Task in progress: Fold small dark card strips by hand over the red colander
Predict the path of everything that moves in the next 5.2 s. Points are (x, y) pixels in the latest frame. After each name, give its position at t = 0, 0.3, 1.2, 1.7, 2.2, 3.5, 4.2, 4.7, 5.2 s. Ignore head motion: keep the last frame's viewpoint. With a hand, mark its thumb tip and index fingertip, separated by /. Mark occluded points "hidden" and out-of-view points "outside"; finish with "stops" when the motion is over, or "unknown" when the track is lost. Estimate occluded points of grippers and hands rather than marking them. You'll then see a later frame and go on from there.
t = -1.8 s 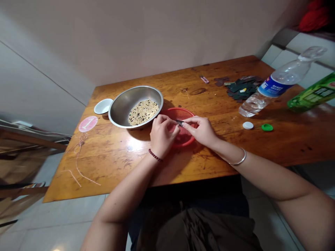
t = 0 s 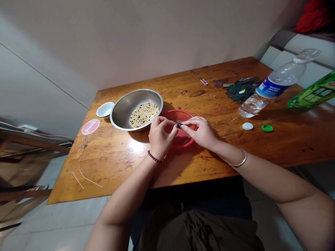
left hand: (176, 125)/(176, 126) (177, 127)/(177, 127) (177, 126)/(176, 126) (177, 124)/(176, 123) (178, 124)/(177, 123) (181, 124)/(179, 123) (180, 124)/(176, 118) (181, 126)/(180, 123) (182, 126)/(179, 126)

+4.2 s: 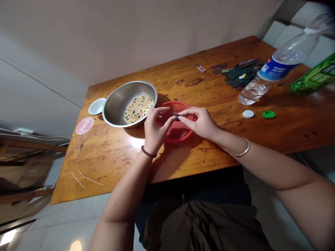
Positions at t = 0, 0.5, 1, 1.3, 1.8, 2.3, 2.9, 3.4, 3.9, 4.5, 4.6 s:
small dark card strip: (176, 117) (177, 118) (177, 121) (177, 120) (176, 121) (175, 120) (175, 119) (176, 121) (173, 121) stops
left hand: (175, 117)/(171, 111) (177, 119)/(176, 116) (178, 119)/(174, 120) (177, 120)/(174, 121) (176, 119)/(175, 121) (173, 119)/(176, 118) (173, 119)/(176, 117) (176, 119)/(174, 119) (178, 120)/(174, 120) (181, 123)/(173, 121) (181, 123)/(173, 122)
right hand: (179, 117)/(176, 118) (178, 119)/(176, 120) (179, 121)/(175, 121) (178, 121)/(175, 121) (178, 121)/(175, 121) (178, 120)/(175, 120) (178, 120)/(176, 119) (177, 121)/(175, 121) (177, 122)/(174, 122) stops

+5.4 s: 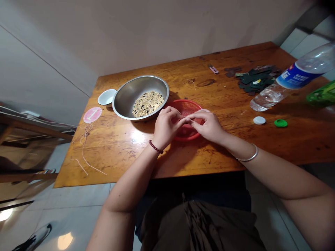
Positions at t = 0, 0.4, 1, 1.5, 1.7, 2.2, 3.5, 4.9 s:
left hand: (189, 119)/(184, 120) (188, 118)/(184, 120) (185, 116)/(187, 117) (187, 117)/(188, 113) (188, 117)/(185, 114) (188, 117)/(185, 116) (183, 115)/(182, 115) (189, 117)/(188, 116)
right hand: (186, 121)/(184, 121) (187, 121)/(183, 121) (189, 119)/(185, 118) (190, 118)/(187, 116) (191, 117)/(187, 116) (191, 117)/(188, 116) (192, 115)/(189, 113) (190, 115)/(187, 117)

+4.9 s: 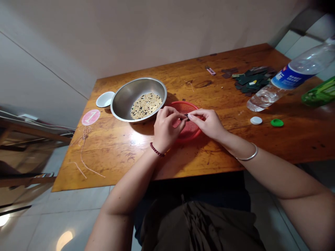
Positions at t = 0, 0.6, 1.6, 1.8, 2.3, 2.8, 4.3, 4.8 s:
left hand: (186, 119)/(185, 117) (186, 118)/(185, 117) (183, 117)/(182, 117) (179, 114)/(178, 115) (183, 117)/(182, 117) (187, 120)/(180, 121) (185, 118)/(183, 117) (183, 117)/(182, 117)

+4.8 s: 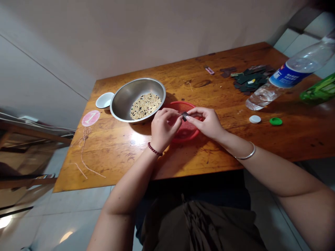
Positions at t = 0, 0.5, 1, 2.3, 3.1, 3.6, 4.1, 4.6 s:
small dark card strip: (185, 116) (184, 116) (185, 116) (185, 115) (184, 120) (184, 121) (180, 120) (182, 123)
right hand: (185, 118)/(185, 116) (184, 119)/(185, 116) (185, 117)/(186, 115) (187, 117)/(187, 114) (185, 120)/(183, 120) (184, 121)/(182, 120) (181, 121)/(178, 122) (181, 122)/(180, 124)

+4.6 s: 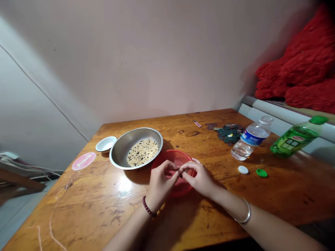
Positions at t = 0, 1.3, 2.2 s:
left hand: (180, 170)/(178, 171) (183, 178)/(182, 174) (178, 170)/(179, 167)
right hand: (180, 171)/(179, 173) (185, 177)/(183, 179) (181, 169)/(179, 168)

